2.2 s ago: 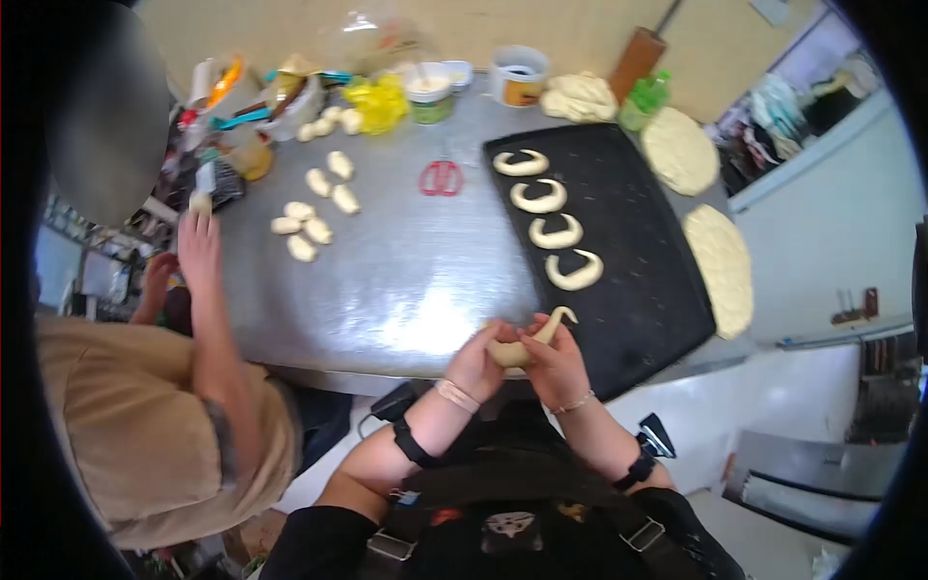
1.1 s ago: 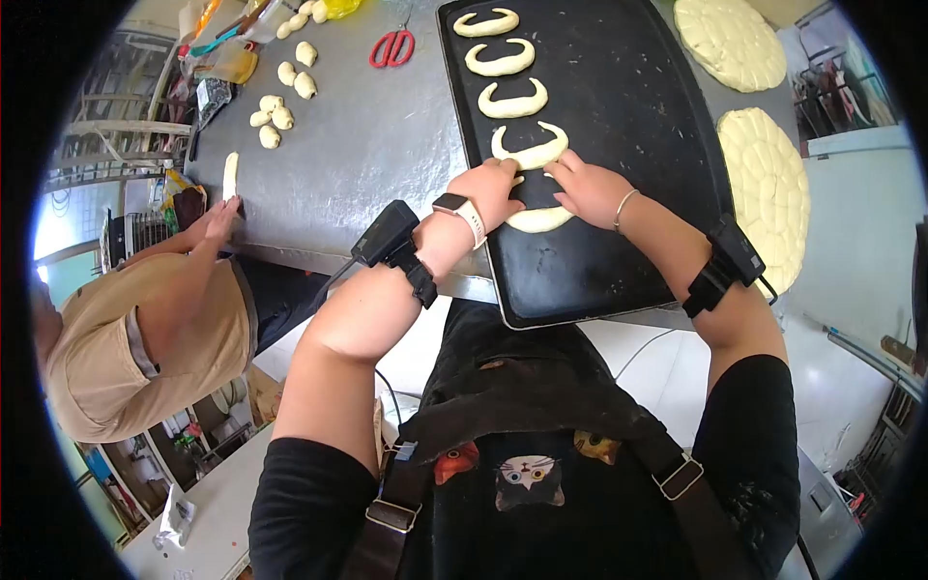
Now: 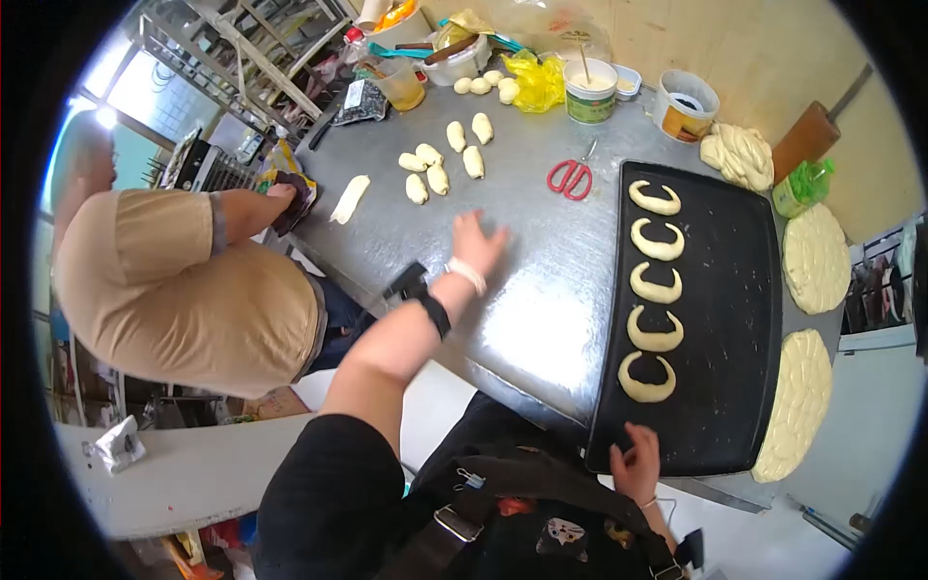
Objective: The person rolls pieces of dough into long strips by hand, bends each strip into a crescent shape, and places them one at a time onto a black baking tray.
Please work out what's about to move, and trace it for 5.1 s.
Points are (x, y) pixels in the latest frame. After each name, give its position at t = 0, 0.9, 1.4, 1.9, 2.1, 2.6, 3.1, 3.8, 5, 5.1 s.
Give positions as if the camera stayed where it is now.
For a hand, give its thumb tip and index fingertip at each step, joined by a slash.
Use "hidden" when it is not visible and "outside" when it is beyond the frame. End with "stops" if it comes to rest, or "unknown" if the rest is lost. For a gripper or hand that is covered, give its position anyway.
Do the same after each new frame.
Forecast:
pale dough piece: (473, 162) (503, 301) (518, 249) (510, 254) (492, 323) (493, 314) (507, 283) (594, 410) (642, 456) (644, 455)
left hand: (505, 230)/(478, 212) (471, 294)/(492, 276) (527, 200)/(511, 170) (503, 226)/(494, 188) (461, 316)/(458, 274) (445, 302)/(440, 265) (441, 307)/(430, 265) (567, 418)/(575, 371) (623, 442)/(623, 426) (623, 439)/(620, 426)
right hand: (615, 450)/(629, 426) (508, 314)/(507, 294) (523, 207)/(548, 182) (537, 221)/(566, 191) (517, 342)/(552, 310) (525, 344)/(566, 314) (535, 336)/(564, 302) (630, 390)/(630, 380) (659, 446)/(677, 431) (651, 461)/(663, 445)

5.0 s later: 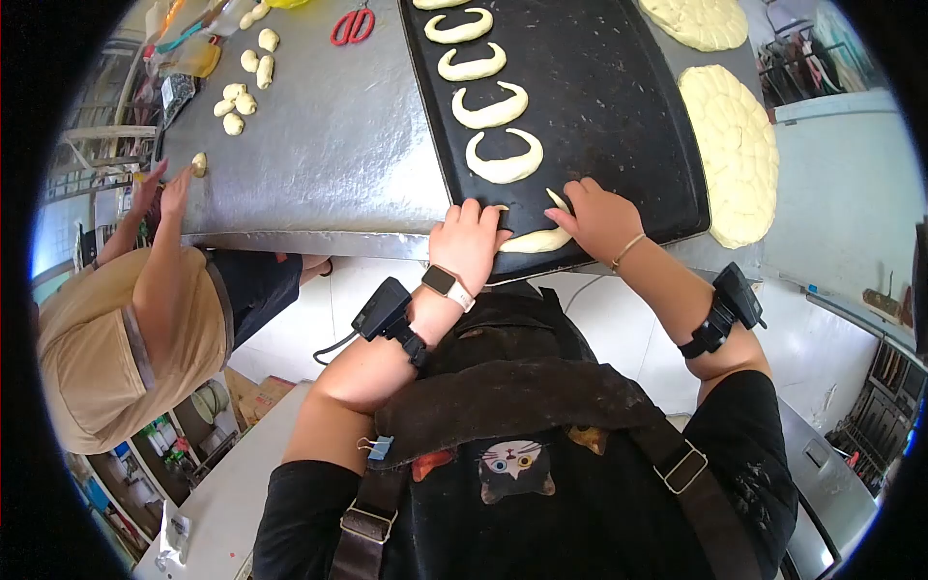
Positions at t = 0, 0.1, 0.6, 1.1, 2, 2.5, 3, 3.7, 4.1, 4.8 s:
pale dough piece: (265, 71) (265, 71) (265, 71) (265, 71) (264, 63) (328, 166) (325, 153) (321, 136) (334, 187) (323, 184)
left hand: (505, 236)/(493, 217) (499, 231)/(487, 218) (512, 261)/(521, 244) (504, 206)/(502, 203) (268, 61)/(257, 73) (317, 152)/(321, 153) (323, 161)/(312, 137) (304, 106)/(278, 97) (316, 200)/(304, 172) (287, 179)/(272, 158)
right hand: (554, 224)/(571, 201) (551, 246)/(556, 220) (550, 259)/(539, 238) (543, 206)/(546, 205) (416, 275)/(405, 264) (314, 179)/(320, 151) (317, 175)/(330, 137) (317, 110)/(340, 70) (347, 202)/(359, 153) (355, 183)/(372, 136)

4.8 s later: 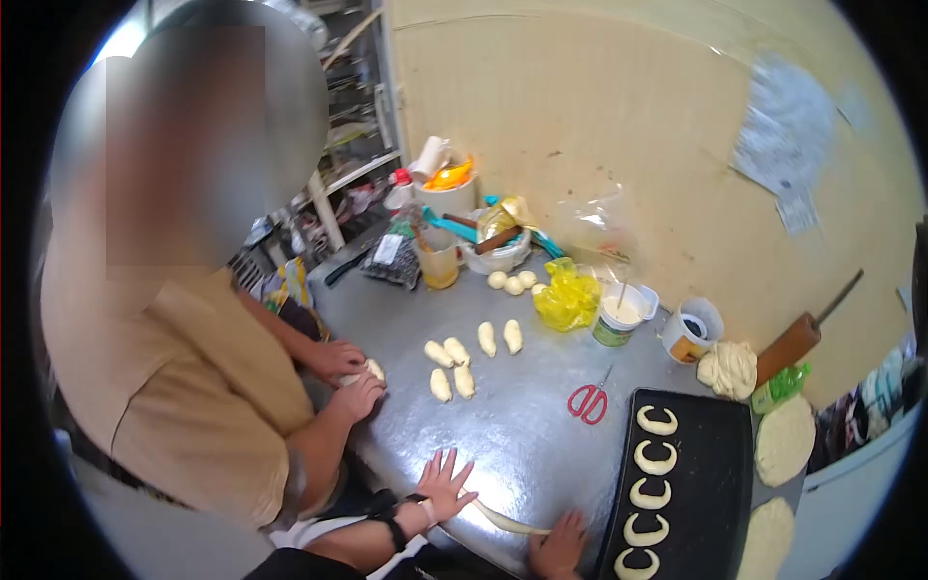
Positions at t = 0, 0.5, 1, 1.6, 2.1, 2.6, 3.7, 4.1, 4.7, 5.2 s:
pale dough piece: (503, 521) (514, 503) (519, 498) (551, 550) outside outside outside outside outside outside
left hand: (476, 495)/(469, 463) (466, 518)/(464, 483) (476, 481)/(479, 451) (546, 558)/(578, 518) outside outside outside outside outside outside
right hand: (532, 539)/(566, 515) (528, 546)/(561, 522) (551, 504)/(574, 480) (572, 540)/(553, 527) outside outside outside outside outside outside/(708, 579)

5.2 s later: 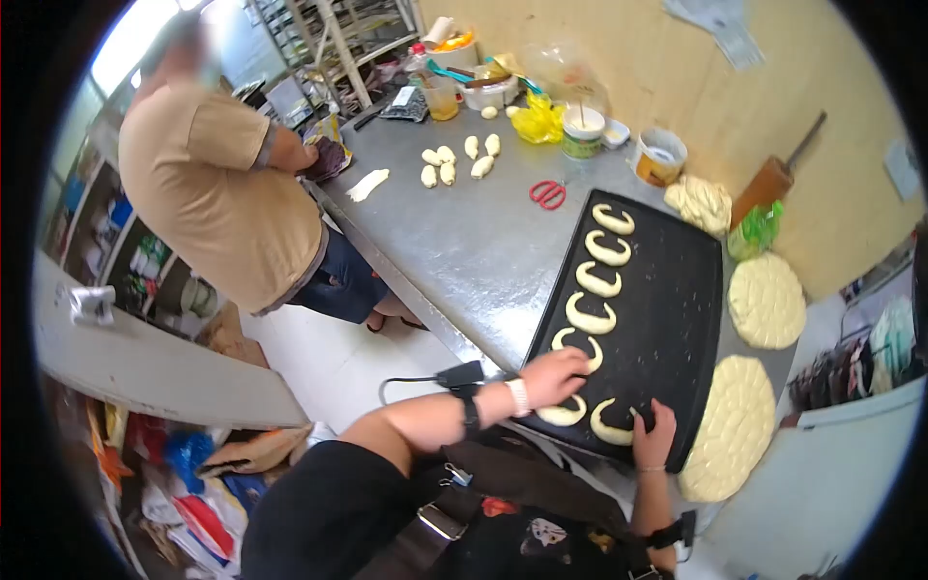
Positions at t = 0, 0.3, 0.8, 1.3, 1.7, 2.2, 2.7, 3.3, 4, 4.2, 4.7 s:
pale dough piece: (481, 167) (481, 167) (490, 162) (458, 258) (465, 248) (474, 233) (482, 221) (479, 221) (471, 241) (465, 253) (485, 283)
left hand: (580, 383)/(585, 373) (466, 281)/(461, 269) (492, 169)/(487, 164) (457, 244)/(458, 247) (446, 271)/(456, 253) (486, 226)/(483, 204) (489, 199)/(479, 173) (468, 197)/(459, 172) (429, 253)/(424, 225) (436, 268)/(439, 230) (480, 281)/(506, 248)
right hand: (640, 417)/(655, 401) (543, 434)/(549, 425) (468, 380)/(480, 372) (457, 271)/(467, 256) (442, 280)/(459, 263) (480, 229)/(496, 213) (495, 201)/(522, 184) (509, 210)/(538, 191) (491, 269)/(526, 251) (462, 301)/(502, 285) (508, 273)/(501, 274)

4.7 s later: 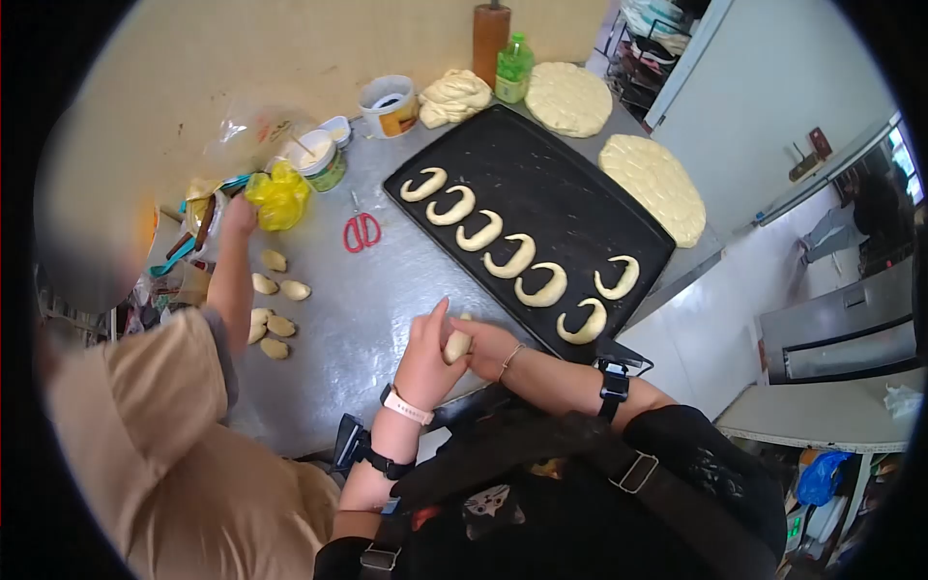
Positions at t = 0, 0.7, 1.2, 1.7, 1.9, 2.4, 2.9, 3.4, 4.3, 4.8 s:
pale dough piece: (457, 345) (595, 253) (592, 259) (596, 248) (596, 251) (591, 253) stops
pale dough piece: (274, 348) (274, 348) (274, 348) (274, 348) (274, 348) (274, 348) (274, 348) (268, 343) (400, 355) (391, 346)
left hand: (459, 349)/(440, 305) (569, 248)/(566, 248) (572, 252)/(563, 239) (579, 242)/(573, 239) (594, 253)/(591, 239) (570, 243)/(559, 238) (539, 243)/(530, 233) (267, 339)/(262, 347) (388, 376)/(373, 352) (391, 346)/(363, 324)
right hand: (455, 316)/(444, 323) (603, 232)/(602, 229) (597, 236)/(591, 229) (609, 234)/(599, 222) (608, 248)/(597, 242) (592, 226)/(588, 220) (593, 229)/(587, 216) (546, 342)/(537, 335) (425, 346)/(410, 337) (391, 344)/(381, 310)

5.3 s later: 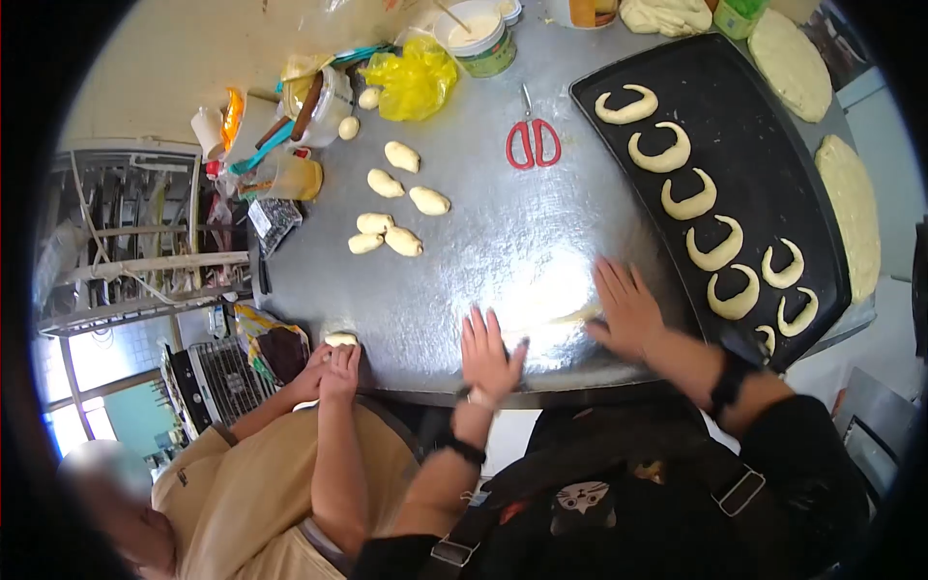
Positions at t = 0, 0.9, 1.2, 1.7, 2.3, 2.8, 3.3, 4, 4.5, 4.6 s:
pale dough piece: (558, 318) (573, 326) (685, 333) (779, 241) (770, 224) (769, 221) (779, 218) (763, 228) (770, 228) (771, 229)
left hand: (519, 339)/(484, 305) (575, 343)/(575, 284) (679, 365)/(673, 317) (768, 225)/(748, 209) (764, 220)/(754, 195) (750, 191)/(740, 173) (777, 229)/(780, 208) (747, 197)/(740, 180) (762, 221)/(757, 202) (718, 227)/(712, 208)
right hand: (583, 311)/(594, 253) (599, 364)/(599, 349) (716, 306)/(704, 294) (799, 230)/(797, 211) (780, 205)/(775, 187) (771, 187)/(771, 182) (792, 216)/(785, 198) (771, 196)/(770, 187) (773, 195)/(770, 184) (779, 194)/(775, 180)

